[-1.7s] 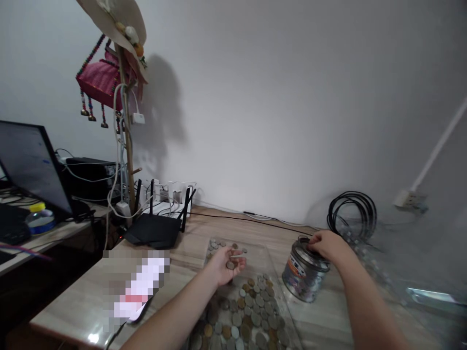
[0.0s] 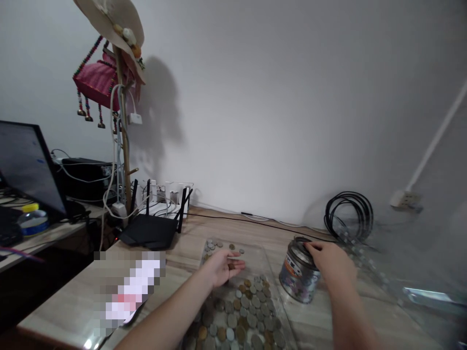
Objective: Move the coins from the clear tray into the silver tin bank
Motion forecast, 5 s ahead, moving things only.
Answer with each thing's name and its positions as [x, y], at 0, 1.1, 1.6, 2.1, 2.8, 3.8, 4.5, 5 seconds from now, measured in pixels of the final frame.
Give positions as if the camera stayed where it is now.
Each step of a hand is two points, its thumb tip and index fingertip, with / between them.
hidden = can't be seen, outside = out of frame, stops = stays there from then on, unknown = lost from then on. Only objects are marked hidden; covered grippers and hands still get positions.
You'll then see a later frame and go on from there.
handful of coins: hidden hidden hidden hidden [242, 339] [227, 309] [213, 311] [212, 306]
left hand: [233, 255]/[238, 254] [221, 240]/[229, 243] [232, 252]/[230, 248] [237, 331]/[239, 305] outside [230, 290]/[244, 302] [220, 298]/[219, 304] [218, 294]/[220, 297]
right hand: [306, 243]/[306, 248] [312, 246]/[312, 251] [229, 253]/[225, 249] [234, 334]/[228, 307] outside [233, 305]/[234, 311] outside outside/[253, 344]

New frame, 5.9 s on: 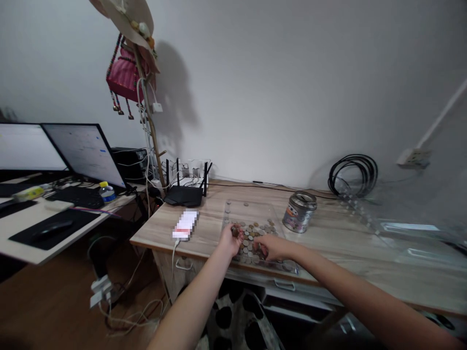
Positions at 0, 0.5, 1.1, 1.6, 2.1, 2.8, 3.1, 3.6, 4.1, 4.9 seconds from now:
handful of coins: [235, 231] [235, 231] [234, 231] [232, 231] [232, 231] [238, 233] [239, 234] [241, 204] [246, 211] [245, 211]
left hand: [234, 225]/[238, 225] [236, 225]/[239, 225] [232, 224]/[234, 222] [230, 224]/[233, 225] [231, 224]/[233, 224] [239, 227]/[241, 223] [240, 231]/[240, 226] [245, 198]/[248, 201] [254, 202]/[252, 209] [248, 209]/[252, 208]
right hand: [270, 261]/[257, 255] [271, 260]/[260, 261] [247, 221]/[242, 220] [250, 233]/[248, 230] [261, 262]/[249, 257] [239, 228]/[241, 230] [268, 200]/[267, 204] [305, 194]/[304, 195] [301, 186]/[301, 187] [298, 190]/[300, 191]

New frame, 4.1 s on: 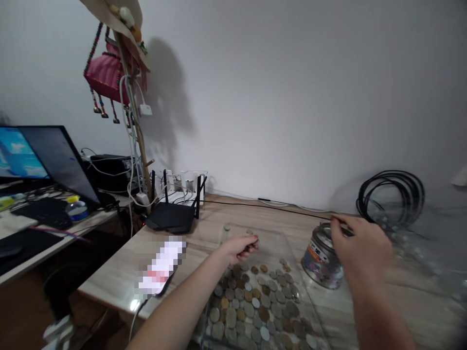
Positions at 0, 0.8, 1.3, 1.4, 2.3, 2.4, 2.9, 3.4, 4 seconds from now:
silver coin: hidden hidden [259, 242] [258, 242] [335, 228] hidden hidden hidden hidden
silver coin: hidden hidden hidden hidden hidden [249, 231] [256, 239] [334, 229] hidden
left hand: [259, 235]/[255, 247] [250, 243]/[256, 242] [263, 240]/[264, 249] [263, 239]/[263, 248] [247, 230]/[252, 236] [249, 229]/[254, 237] [256, 234]/[261, 246] [247, 233]/[253, 237] [257, 229]/[255, 248]
right hand: [329, 218]/[328, 218] [323, 223]/[325, 224] [300, 222]/[297, 221] [269, 235]/[265, 233] [337, 226]/[338, 230] [332, 219]/[331, 217] [260, 237]/[256, 238] [337, 229]/[336, 232] [261, 236]/[257, 237]

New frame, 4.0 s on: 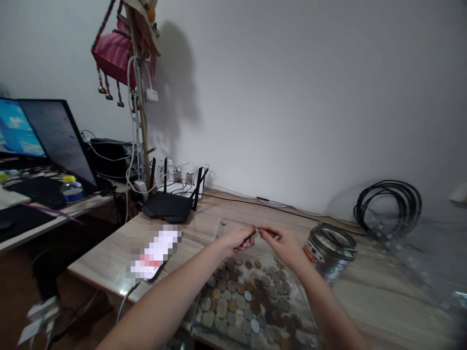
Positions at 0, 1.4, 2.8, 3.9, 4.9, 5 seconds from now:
left hand: [256, 224]/[253, 243] [259, 231]/[256, 242] [260, 231]/[255, 244] [258, 238]/[260, 246] [243, 234]/[247, 226] [244, 234]/[248, 226]
right hand: [261, 231]/[255, 232] [324, 219]/[321, 219] [254, 236]/[250, 235] [322, 218]/[317, 214] [253, 252]/[249, 246] [251, 253]/[247, 249]

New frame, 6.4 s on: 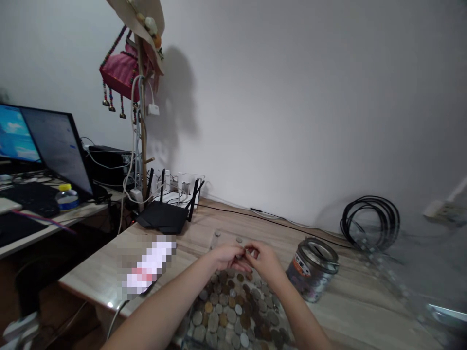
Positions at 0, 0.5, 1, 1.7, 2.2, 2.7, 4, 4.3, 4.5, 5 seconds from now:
handful of coins: hidden hidden hidden hidden hidden hidden [243, 327] [244, 329] [244, 328] [232, 308]
silver coin: [244, 250] [322, 245] hidden hidden hidden hidden hidden hidden hidden hidden
left hand: [249, 253]/[250, 258] [241, 241]/[243, 245] [234, 226]/[249, 241] [228, 229]/[233, 231] [233, 249]/[226, 238] [233, 253]/[226, 248] [233, 335]/[238, 335] unknown
right hand: [247, 255]/[242, 251] [323, 244]/[324, 247] [246, 251]/[240, 251] [319, 240]/[318, 242] [234, 249]/[231, 248] [242, 318]/[235, 308] outside/[242, 336] outside outside [254, 299]/[255, 306]

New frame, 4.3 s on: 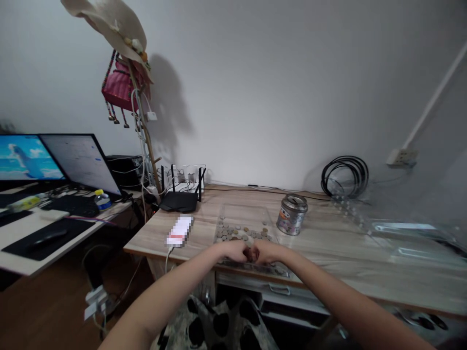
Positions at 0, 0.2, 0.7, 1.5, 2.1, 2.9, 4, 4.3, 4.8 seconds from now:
handful of coins: [250, 253] [249, 252] [241, 243] [231, 229] [242, 227] [240, 215] stops
right hand: [258, 265]/[254, 267] [260, 267]/[256, 268] [253, 234]/[254, 238] [282, 265]/[273, 265] [252, 229]/[251, 232] [297, 196]/[299, 200] [289, 193]/[289, 194] [295, 198]/[294, 199] [295, 195]/[296, 197]

